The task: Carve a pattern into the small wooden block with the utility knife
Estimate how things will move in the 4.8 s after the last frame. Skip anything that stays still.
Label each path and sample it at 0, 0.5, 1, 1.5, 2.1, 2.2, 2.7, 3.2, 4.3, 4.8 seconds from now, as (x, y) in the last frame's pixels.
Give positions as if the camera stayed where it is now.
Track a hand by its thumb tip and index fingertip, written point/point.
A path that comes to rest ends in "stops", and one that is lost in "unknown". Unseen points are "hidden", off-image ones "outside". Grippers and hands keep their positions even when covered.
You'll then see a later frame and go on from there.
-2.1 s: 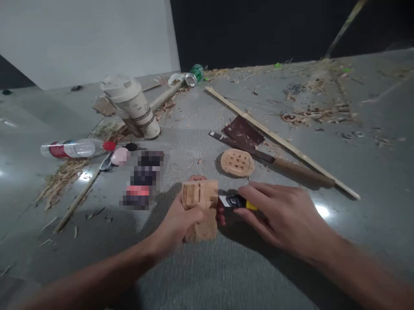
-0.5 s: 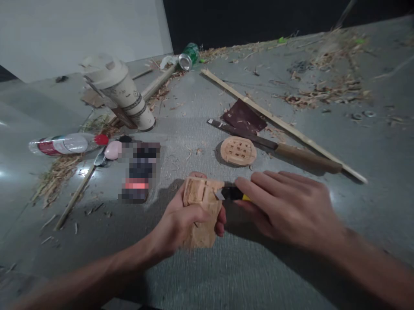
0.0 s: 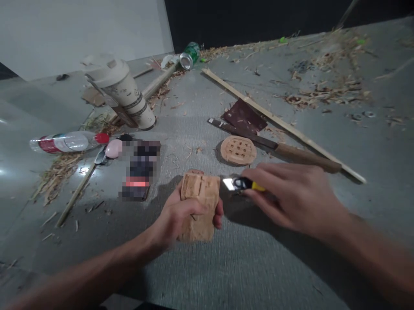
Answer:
rectangular wooden block: (199, 207) (202, 211) (207, 231) (200, 205) (200, 205) (199, 206) (197, 207) (198, 209) (201, 208) (212, 233)
yellow and black utility knife: (252, 185) (242, 193) (275, 153) (240, 197) (238, 199) (237, 199) (265, 167) (238, 199) (236, 201) (296, 149)
left hand: (209, 207)/(210, 190) (212, 215)/(210, 188) (212, 233)/(223, 204) (207, 207)/(211, 188) (210, 207)/(209, 184) (207, 205)/(211, 188) (207, 208)/(203, 184) (209, 209)/(209, 191) (213, 208)/(210, 187) (222, 238)/(216, 204)
right hand: (249, 190)/(244, 182) (238, 199)/(238, 190) (273, 157)/(274, 154) (237, 203)/(236, 197) (234, 203)/(235, 201) (232, 204)/(234, 201) (261, 172)/(259, 167) (234, 203)/(234, 200) (234, 204)/(233, 199) (277, 154)/(279, 151)

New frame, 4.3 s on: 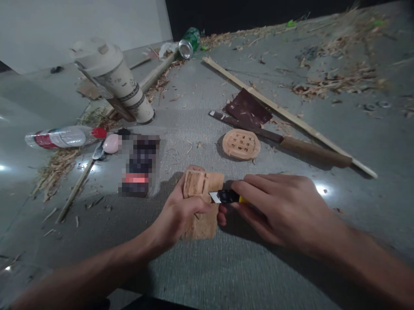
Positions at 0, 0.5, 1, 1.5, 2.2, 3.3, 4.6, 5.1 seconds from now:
rectangular wooden block: (202, 205) (213, 230) (199, 204) (200, 209) (201, 210) (200, 203) (198, 203) (207, 217)
yellow and black utility knife: (239, 197) (305, 142) (240, 195) (244, 191) (245, 192) (241, 190) (243, 194) (258, 169)
left hand: (214, 205)/(211, 183) (225, 236)/(218, 200) (211, 204)/(208, 182) (212, 208)/(219, 196) (214, 212)/(219, 202) (211, 204)/(214, 187) (207, 203)/(214, 191) (219, 227)/(219, 199)
right hand: (237, 201)/(236, 196) (283, 148)/(285, 145) (239, 198)/(238, 195) (239, 194)/(241, 188) (245, 194)/(244, 189) (240, 195)/(237, 190) (239, 200)/(236, 192) (258, 168)/(260, 165)

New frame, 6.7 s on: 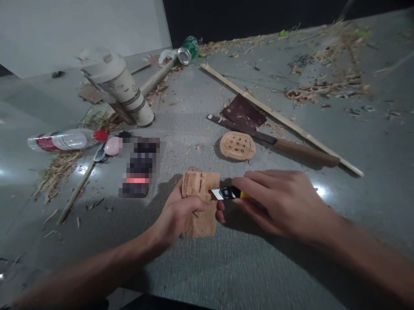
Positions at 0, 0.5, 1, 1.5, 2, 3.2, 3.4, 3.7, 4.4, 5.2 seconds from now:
rectangular wooden block: (200, 205) (198, 203) (197, 201) (200, 205) (211, 226) (197, 204) (199, 210) (196, 203) (199, 206) (199, 210)
yellow and black utility knife: (240, 193) (239, 186) (252, 182) (238, 193) (281, 144) (236, 186) (245, 173) (273, 153) (234, 194) (239, 194)
left hand: (211, 204)/(210, 185) (212, 206)/(210, 188) (207, 199)/(210, 184) (212, 207)/(209, 186) (220, 230)/(214, 200) (204, 203)/(215, 197) (211, 217)/(218, 201) (206, 205)/(213, 196) (209, 204)/(212, 188) (209, 209)/(212, 193)
right hand: (236, 199)/(232, 192) (240, 184)/(241, 177) (247, 187)/(244, 180) (236, 197)/(233, 192) (270, 150)/(273, 147) (229, 192)/(237, 187) (245, 171)/(251, 169) (265, 158)/(265, 153) (229, 201)/(230, 196) (234, 200)/(233, 194)

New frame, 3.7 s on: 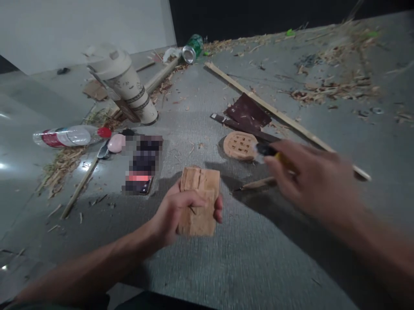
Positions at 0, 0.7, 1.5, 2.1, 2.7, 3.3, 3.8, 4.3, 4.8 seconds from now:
rectangular wooden block: (199, 201) (202, 204) (202, 209) (204, 213) (204, 210) (204, 212) (205, 212) (207, 215) (204, 211)
yellow and black utility knife: (278, 154) (237, 194) (242, 194) (246, 178) (239, 195) (260, 170) (242, 192) (270, 163) (244, 197)
left hand: (209, 204)/(216, 196) (213, 203)/(215, 187) (212, 208)/(215, 192) (217, 216)/(214, 195) (214, 209)/(219, 195) (214, 213)/(219, 203) (217, 210)/(222, 201) (219, 218)/(220, 197) (216, 209)/(222, 200)
right hand: (270, 159)/(270, 154) (232, 200)/(233, 196) (237, 200)/(236, 194) (244, 180)/(246, 178) (234, 202)/(235, 198) (254, 173)/(253, 167) (238, 198)/(236, 191) (260, 168)/(263, 162) (240, 203)/(236, 194)

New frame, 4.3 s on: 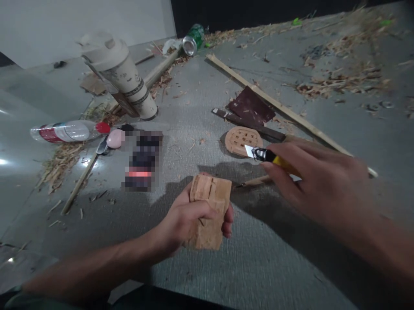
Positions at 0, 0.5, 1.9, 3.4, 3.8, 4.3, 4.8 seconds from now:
rectangular wooden block: (209, 212) (206, 208) (203, 204) (202, 200) (218, 234) (202, 204) (204, 205)
yellow and black utility knife: (274, 158) (246, 193) (243, 192) (243, 188) (293, 134) (242, 192) (257, 165)
left hand: (221, 215)/(222, 194) (218, 206)/(224, 197) (214, 205)/(224, 197) (212, 201)/(213, 184) (224, 235)/(220, 206) (214, 204)/(213, 186) (215, 206)/(215, 190)
right hand: (263, 164)/(266, 158) (243, 200)/(238, 191) (239, 199)/(235, 189) (238, 193)/(237, 185) (277, 148)/(278, 143) (235, 199)/(235, 192) (252, 169)/(255, 164)

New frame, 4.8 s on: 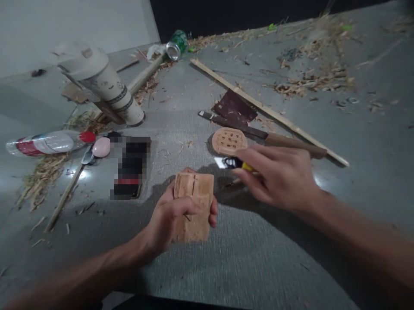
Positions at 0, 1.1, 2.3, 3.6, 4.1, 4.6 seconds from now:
rectangular wooden block: (193, 208) (192, 203) (189, 196) (195, 202) (203, 223) (202, 256)
yellow and black utility knife: (243, 164) (229, 184) (226, 176) (246, 166) (252, 182) (241, 225)
left hand: (203, 208)/(203, 191) (203, 206)/(205, 188) (195, 196)/(207, 188) (196, 171)/(207, 178) (204, 177)/(225, 205) (218, 191)/(254, 262)
right hand: (238, 168)/(241, 163) (226, 180)/(231, 178) (219, 181)/(228, 178) (240, 172)/(238, 165) (234, 190)/(235, 181) (224, 232)/(234, 228)

